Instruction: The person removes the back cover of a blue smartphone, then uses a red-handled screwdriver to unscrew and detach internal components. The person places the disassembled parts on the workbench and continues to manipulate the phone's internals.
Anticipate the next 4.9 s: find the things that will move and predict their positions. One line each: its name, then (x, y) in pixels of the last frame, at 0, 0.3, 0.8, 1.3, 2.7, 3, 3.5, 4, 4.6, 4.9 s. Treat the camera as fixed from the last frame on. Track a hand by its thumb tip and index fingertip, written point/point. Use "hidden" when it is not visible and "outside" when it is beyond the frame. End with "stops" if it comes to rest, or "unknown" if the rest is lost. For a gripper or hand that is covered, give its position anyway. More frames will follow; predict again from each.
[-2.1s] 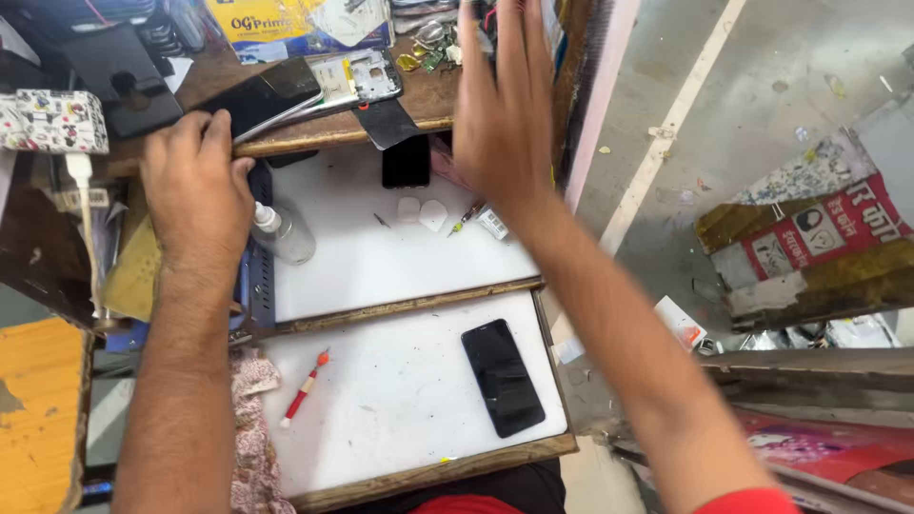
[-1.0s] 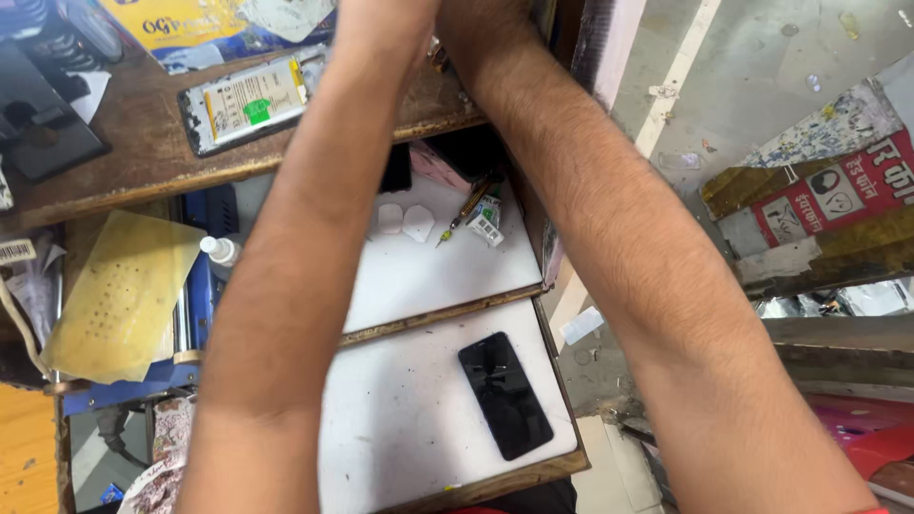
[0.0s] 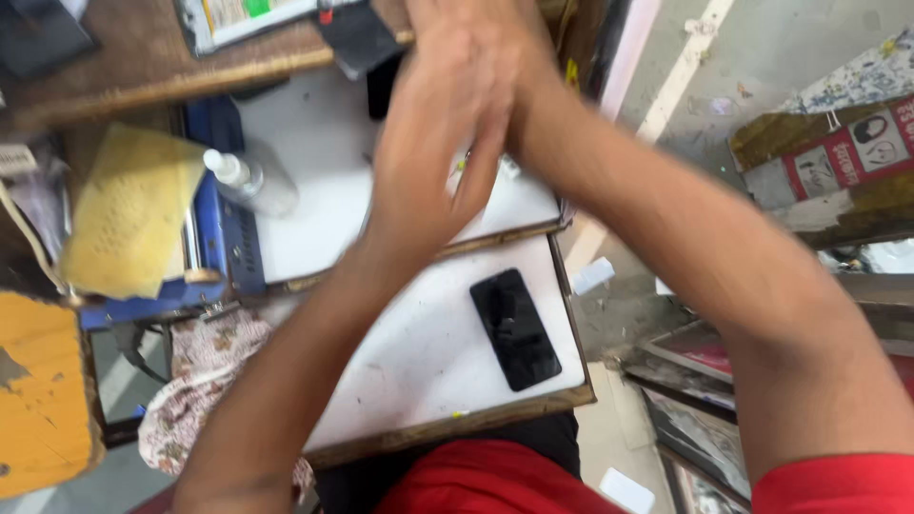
smartphone body: (514, 328) (513, 348) (500, 365) (471, 373) (401, 372) (442, 389) (419, 370) (398, 374) (409, 380) (408, 380)
left hand: (494, 103)/(497, 67) (341, 365)/(332, 343) (273, 397)/(231, 368) (455, 455)/(431, 387) (424, 367)/(377, 329) (468, 398)/(417, 364) (391, 375)/(367, 359) (382, 373)/(366, 345) (411, 383)/(386, 353) (412, 386)/(385, 354)

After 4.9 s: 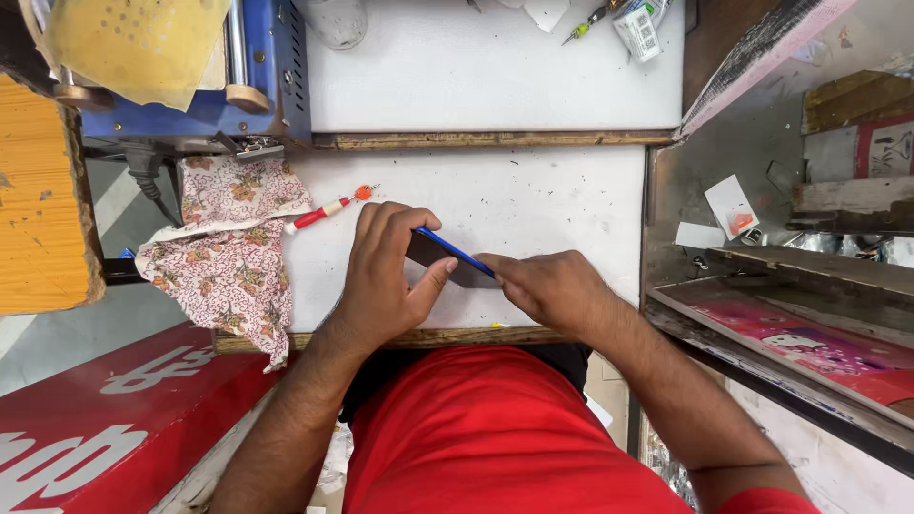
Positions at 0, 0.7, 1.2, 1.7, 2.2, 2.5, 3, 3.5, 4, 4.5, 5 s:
smartphone body: (453, 254) (459, 247) (480, 251) (486, 251) (478, 292) (471, 293) (463, 262) (464, 257) (511, 260) (520, 254) (446, 252)
left hand: (456, 262)/(435, 220) (497, 276)/(403, 190) (486, 274)/(441, 205) (475, 267)/(453, 208) (431, 288)/(428, 265) (430, 288)/(417, 263) (444, 265)/(414, 223) (465, 267)/(413, 224) (527, 286)/(497, 228) (531, 299)/(526, 216) (486, 281)/(393, 210)
right hand: (505, 282)/(481, 255) (501, 248)/(491, 227) (521, 264)/(503, 243) (529, 271)/(506, 242) (554, 317)/(536, 299) (544, 310)/(523, 293) (521, 298)/(510, 265) (538, 299)/(508, 265) (556, 302)/(547, 273) (558, 271)/(545, 246) (491, 267)/(470, 221)

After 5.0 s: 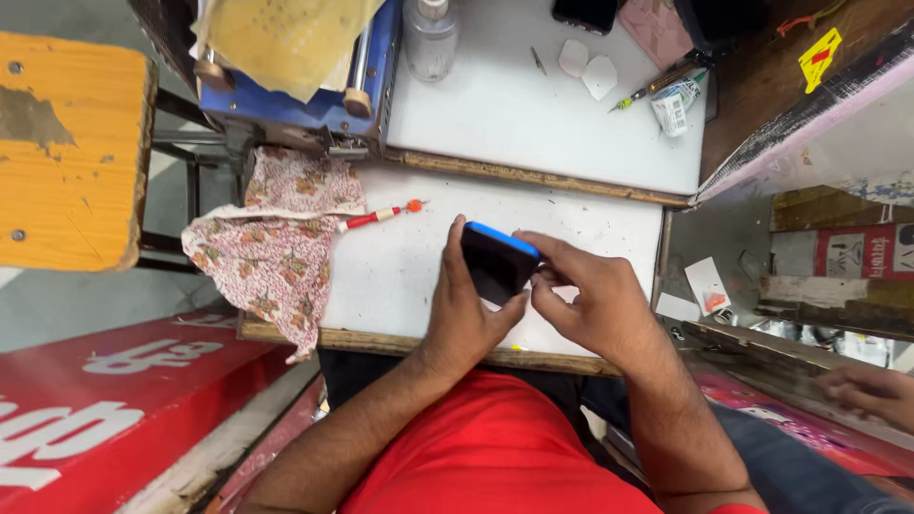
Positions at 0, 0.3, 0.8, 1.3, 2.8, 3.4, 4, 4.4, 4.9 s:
smartphone body: (497, 263) (499, 263) (505, 273) (514, 289) (527, 290) (527, 270) (555, 267) (549, 270) (549, 272)
blue phone back cover: hidden hidden hidden hidden (528, 290) (529, 269) (555, 264) (544, 258) (522, 246)
left hand: (524, 297)/(454, 219) (504, 290)/(462, 217) (484, 294)/(483, 233) (480, 283)/(526, 258) (494, 274)/(524, 288) (505, 313)/(515, 254) (544, 313)/(542, 255) (530, 308)/(531, 251) (507, 297)/(504, 243)
right hand: (540, 281)/(529, 237) (542, 282)/(522, 245) (555, 300)/(536, 270) (570, 309)/(543, 274) (600, 231)/(562, 214) (614, 242)/(561, 215) (634, 246)/(585, 202) (611, 238)/(582, 212) (607, 239)/(579, 207)

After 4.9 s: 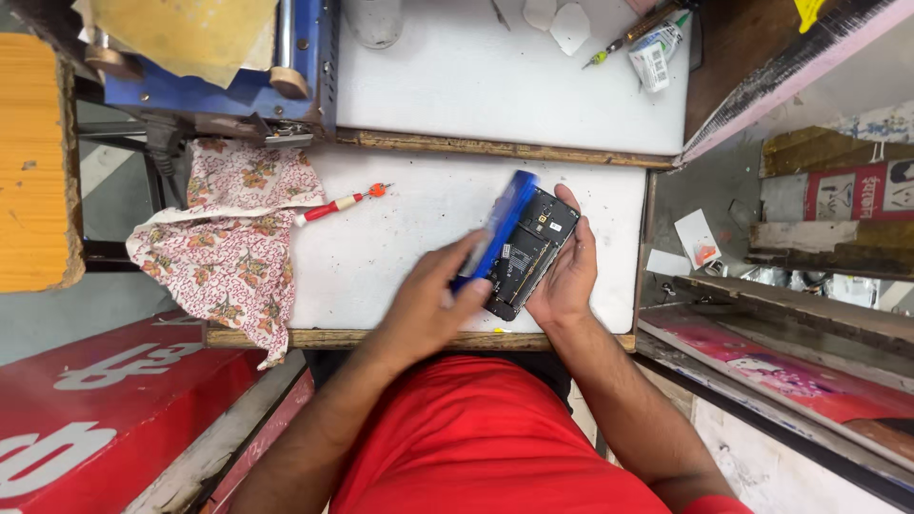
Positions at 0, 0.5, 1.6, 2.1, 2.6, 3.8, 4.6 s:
smartphone body: (530, 253) (516, 252) (504, 241) (500, 245) (526, 336) (508, 269) (508, 269)
blue phone back cover: (496, 231) (405, 214) (425, 260) stops
red-handled screwdriver: (341, 204) (341, 204) (341, 204) (349, 193) (377, 325) (436, 305) (427, 315)
left hand: (484, 287)/(476, 230) (398, 275)/(385, 224) (484, 332)/(477, 284) (331, 219)/(321, 188) (358, 305)/(356, 291) (455, 306)/(424, 286) (437, 303)/(406, 292)
right hand: (586, 215)/(555, 183) (577, 218)/(553, 184) (608, 340)/(616, 327) (576, 367)/(582, 359) (499, 416)/(494, 376) (508, 346)/(503, 318) (514, 337)/(507, 316)

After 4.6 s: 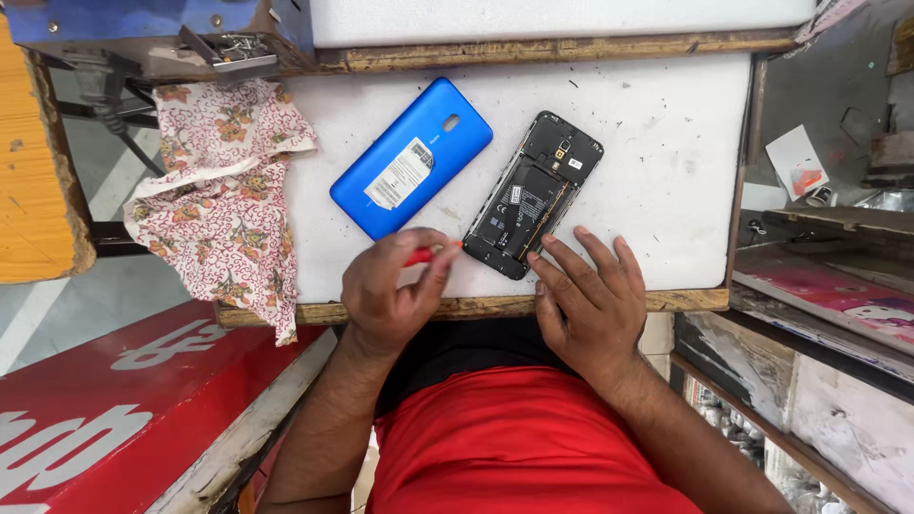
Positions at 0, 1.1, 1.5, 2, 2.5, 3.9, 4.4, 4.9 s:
smartphone body: (533, 194) (533, 194) (516, 212) (515, 204) (516, 204) (515, 193) (505, 189) (506, 189)
red-handled screwdriver: (426, 254) (352, 213) (379, 266) (434, 269) (475, 294) hidden hidden hidden
left hand: (444, 243)/(396, 226) (369, 214)/(348, 176) (398, 267)/(367, 236) (457, 270)/(422, 254) (477, 295)/(469, 282) (457, 284)/(470, 265) (449, 281)/(471, 256) (456, 276)/(472, 248)
right hand: (546, 282)/(535, 257) (514, 288)/(548, 220) (508, 295)/(528, 218) (510, 293)/(527, 215) (511, 294)/(529, 217) (494, 284)/(488, 255) (490, 282)/(479, 251) (487, 280)/(483, 252)

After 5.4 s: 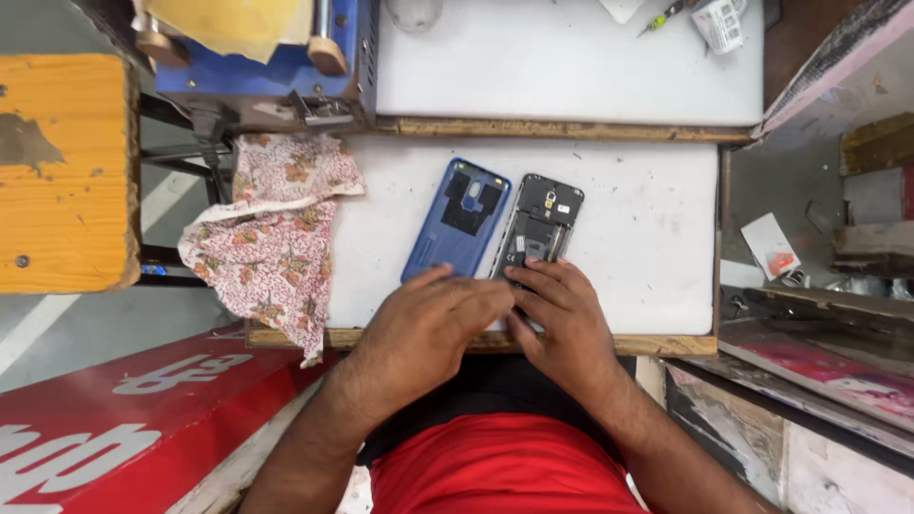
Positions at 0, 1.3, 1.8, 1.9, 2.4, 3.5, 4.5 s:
blue phone back cover: (457, 224) (457, 224) (457, 224) (457, 224) (457, 224) (423, 215) (446, 213)
red-handled screwdriver: hidden (430, 291) (428, 286) (421, 286) (381, 293) (376, 263) (493, 288)
left hand: (486, 308)/(496, 280) (452, 292)/(428, 270) (446, 287)/(419, 270) (437, 286)/(407, 271) (398, 302)/(377, 251) (387, 265)/(371, 253) (516, 299)/(488, 264)
right hand: (510, 314)/(507, 290) (501, 260)/(498, 250) (482, 284)/(482, 261) (467, 282)/(465, 264) (537, 269)/(535, 238) (538, 309)/(534, 273) (537, 315)/(533, 271)

